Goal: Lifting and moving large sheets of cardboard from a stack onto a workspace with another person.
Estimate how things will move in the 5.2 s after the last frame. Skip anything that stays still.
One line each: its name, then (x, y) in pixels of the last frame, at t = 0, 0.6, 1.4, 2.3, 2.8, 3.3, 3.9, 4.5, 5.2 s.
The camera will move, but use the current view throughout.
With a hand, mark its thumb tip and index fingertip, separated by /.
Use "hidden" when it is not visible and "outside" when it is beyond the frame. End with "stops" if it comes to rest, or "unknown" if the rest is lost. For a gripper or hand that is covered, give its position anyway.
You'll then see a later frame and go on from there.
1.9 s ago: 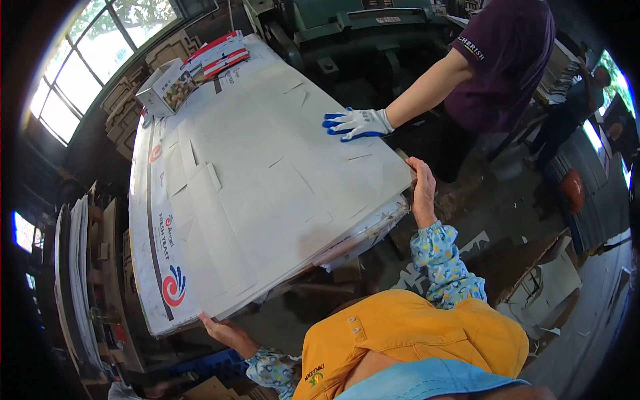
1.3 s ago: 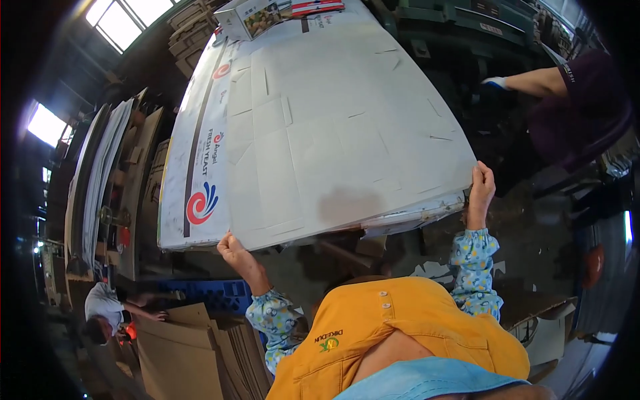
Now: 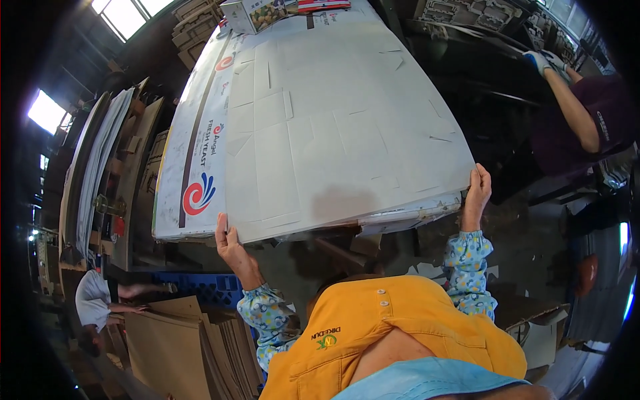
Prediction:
stack of white die-cut cardboard sheets: (335, 125) (329, 129) (344, 123) (345, 124) (345, 126) (346, 136) (346, 118) (352, 118) (352, 122)
left hand: (230, 227)/(224, 215) (211, 235)/(220, 219) (228, 228)/(221, 215) (227, 230)/(222, 215) (228, 230)/(221, 216) (207, 236)/(219, 218) (219, 232)/(220, 218) (235, 239)/(224, 223) (240, 243)/(224, 225)
right hand: (477, 170)/(477, 165) (505, 176)/(487, 162) (471, 169)/(473, 165) (470, 170)/(472, 165) (474, 170)/(473, 164) (497, 179)/(480, 165) (479, 170)/(474, 165) (490, 156)/(486, 148) (483, 165)/(482, 160)

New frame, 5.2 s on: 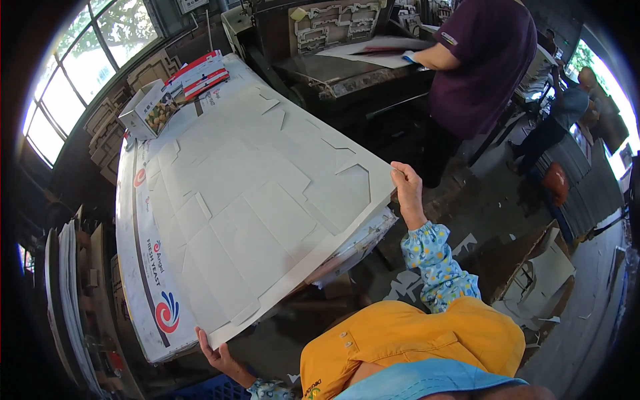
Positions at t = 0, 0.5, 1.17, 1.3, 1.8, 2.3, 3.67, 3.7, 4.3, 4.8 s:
stack of white die-cut cardboard sheets: (258, 198) (253, 203) (228, 218) (233, 220) (228, 238) (248, 216) (248, 218) (249, 223) (238, 207) (235, 211)
left hand: (221, 342)/(200, 332) (215, 343)/(200, 335) (202, 342)/(201, 330) (203, 335)/(206, 327) (180, 331)/(183, 326) (197, 333)/(199, 331) (191, 333)/(197, 317) (186, 335)/(198, 317) (201, 326)/(198, 320) (208, 328)/(196, 315)
right hand: (396, 170)/(393, 165) (396, 174)/(394, 166) (408, 160)/(396, 160) (397, 166)/(394, 161) (400, 148)/(397, 141) (398, 171)/(395, 164) (413, 167)/(395, 166) (418, 165)/(397, 165) (395, 168)/(387, 167) (390, 173)/(388, 166)

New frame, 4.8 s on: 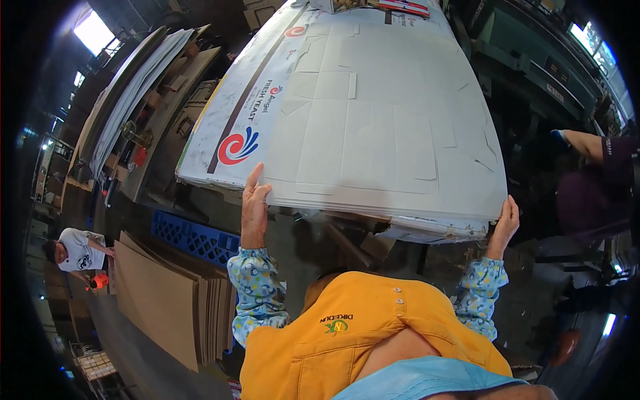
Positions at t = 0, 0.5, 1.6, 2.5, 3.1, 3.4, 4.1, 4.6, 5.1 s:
stack of white die-cut cardboard sheets: (385, 115) (386, 108) (397, 113) (405, 118) (402, 118) (402, 121) (401, 121) (396, 135) (403, 121)
left hand: (268, 184)/(266, 166) (265, 183)/(262, 166) (258, 176)/(267, 171) (242, 176)/(265, 173) (226, 179)/(256, 171) (258, 176)/(262, 177) (260, 179)/(258, 164) (251, 179)/(265, 177) (254, 180)/(260, 173)

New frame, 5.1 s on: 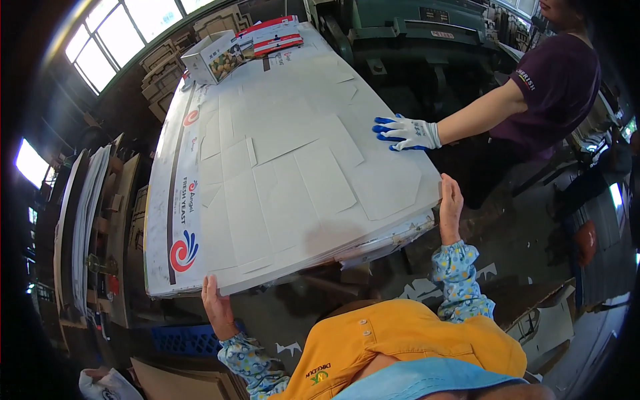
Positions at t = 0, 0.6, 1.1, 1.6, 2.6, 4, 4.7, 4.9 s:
stack of white die-cut cardboard sheets: (302, 168) (304, 170) (304, 171) (301, 168) (287, 172) (293, 177) stops
left hand: (208, 278)/(211, 269) (210, 278)/(211, 277) (215, 281)/(206, 264) (214, 279)/(215, 267) (191, 286)/(212, 267) (209, 255)/(216, 256) (221, 253)/(226, 249) (210, 248)/(221, 245)
right hand: (449, 180)/(444, 175) (443, 183)/(443, 177) (443, 182)/(443, 176) (445, 180)/(442, 175) (473, 171)/(450, 166) (439, 180)/(436, 178) (469, 185)/(459, 182) (481, 189)/(464, 186)

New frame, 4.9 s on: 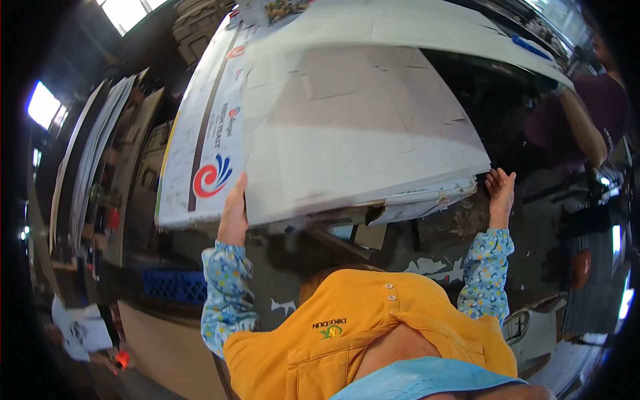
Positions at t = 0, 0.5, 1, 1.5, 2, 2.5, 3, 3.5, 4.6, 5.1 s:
stack of white die-cut cardboard sheets: (350, 115) (348, 114) (341, 120) (329, 224) (343, 226) (383, 217) (477, 252) (534, 296) (541, 373) outside
left hand: (244, 175)/(254, 175) (240, 167)/(264, 169) (258, 186)/(261, 182) (219, 297)/(220, 285) (206, 219)/(209, 207) (243, 197)/(236, 190) (404, 139)/(395, 136) (529, 198)/(526, 201) (574, 310)/(569, 313) (580, 351)/(575, 352)
right hand: (513, 173)/(498, 168) (499, 149)/(488, 149) (489, 157)/(489, 167) (469, 201)/(453, 204) (437, 219)/(425, 223) (447, 270)/(442, 268) (485, 331)/(481, 329) (467, 383)/(463, 381) outside outside

